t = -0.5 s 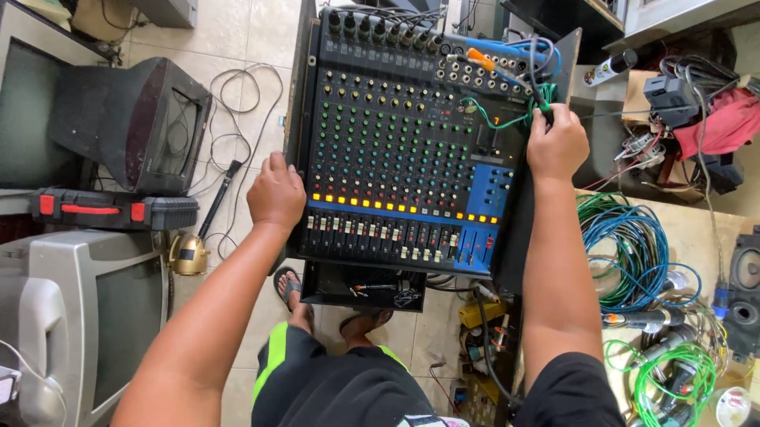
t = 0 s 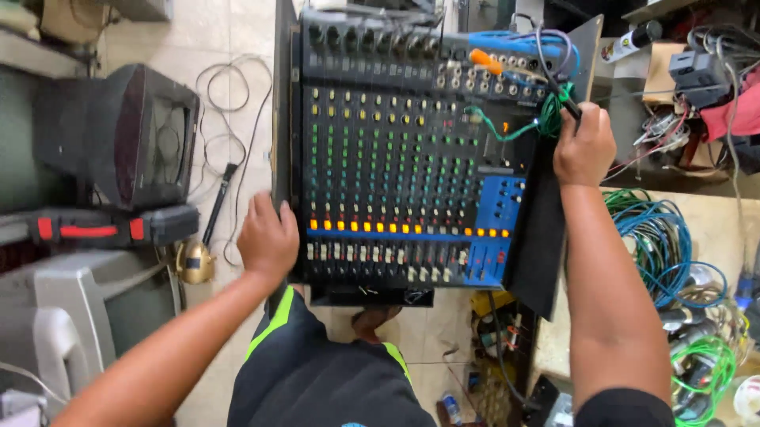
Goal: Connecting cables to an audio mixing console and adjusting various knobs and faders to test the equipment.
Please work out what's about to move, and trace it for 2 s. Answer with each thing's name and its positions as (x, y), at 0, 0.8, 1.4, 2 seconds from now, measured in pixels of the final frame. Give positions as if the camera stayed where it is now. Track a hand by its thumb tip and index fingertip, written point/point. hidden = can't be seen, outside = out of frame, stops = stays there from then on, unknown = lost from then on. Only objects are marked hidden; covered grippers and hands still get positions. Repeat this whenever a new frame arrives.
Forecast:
left hand: (286, 208)/(274, 201) (291, 223)/(267, 196) stops
right hand: (560, 112)/(578, 111) (555, 117)/(570, 125) (550, 117)/(569, 122) (553, 113)/(573, 109)

